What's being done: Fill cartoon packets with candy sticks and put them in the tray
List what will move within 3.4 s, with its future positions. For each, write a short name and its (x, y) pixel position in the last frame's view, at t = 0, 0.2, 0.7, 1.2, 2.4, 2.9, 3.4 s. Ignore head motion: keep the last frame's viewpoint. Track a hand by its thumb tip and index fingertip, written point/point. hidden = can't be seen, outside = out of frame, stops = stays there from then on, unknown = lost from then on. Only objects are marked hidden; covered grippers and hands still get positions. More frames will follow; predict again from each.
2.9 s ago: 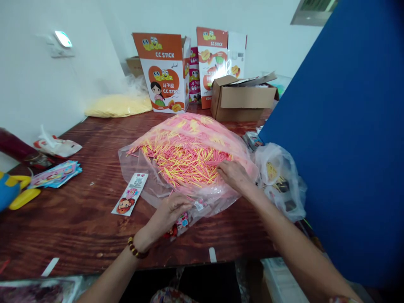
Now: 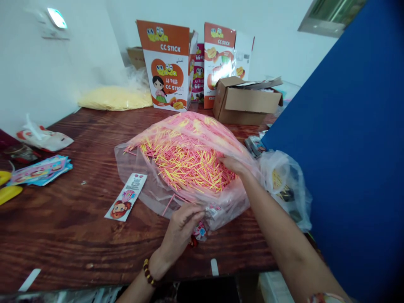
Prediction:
clear cartoon-printed packet: (200, 229) (186, 237) (153, 229) (155, 230) (167, 232) (174, 223) (163, 214)
bunch of pink candy sticks: hidden hidden (184, 199) (183, 202) (193, 197) (179, 203) (163, 207)
left hand: (203, 214)/(206, 216) (188, 220)/(191, 223) (150, 214)/(153, 213) (152, 215)/(156, 214) (171, 216)/(174, 218) (175, 208)/(178, 206) (159, 201)/(163, 199)
right hand: (214, 158)/(216, 155) (217, 160)/(218, 164) (179, 203)/(176, 198) (181, 206)/(178, 205) (192, 190)/(189, 189) (181, 189)/(171, 191) (197, 166)/(186, 171)

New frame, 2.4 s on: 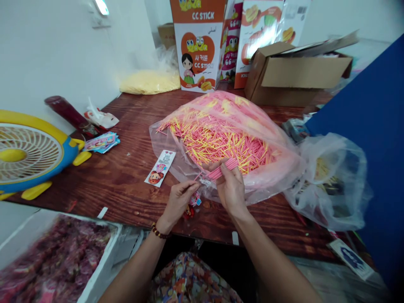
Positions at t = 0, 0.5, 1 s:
clear cartoon-printed packet: (194, 199) (202, 191) (193, 182)
bunch of pink candy sticks: (221, 170) (208, 173) (193, 176)
left hand: (199, 186)/(201, 189) (203, 179)/(205, 178) (189, 171)/(193, 170)
right hand: (221, 164)/(218, 163) (211, 161)/(201, 162) (231, 136)/(218, 143)

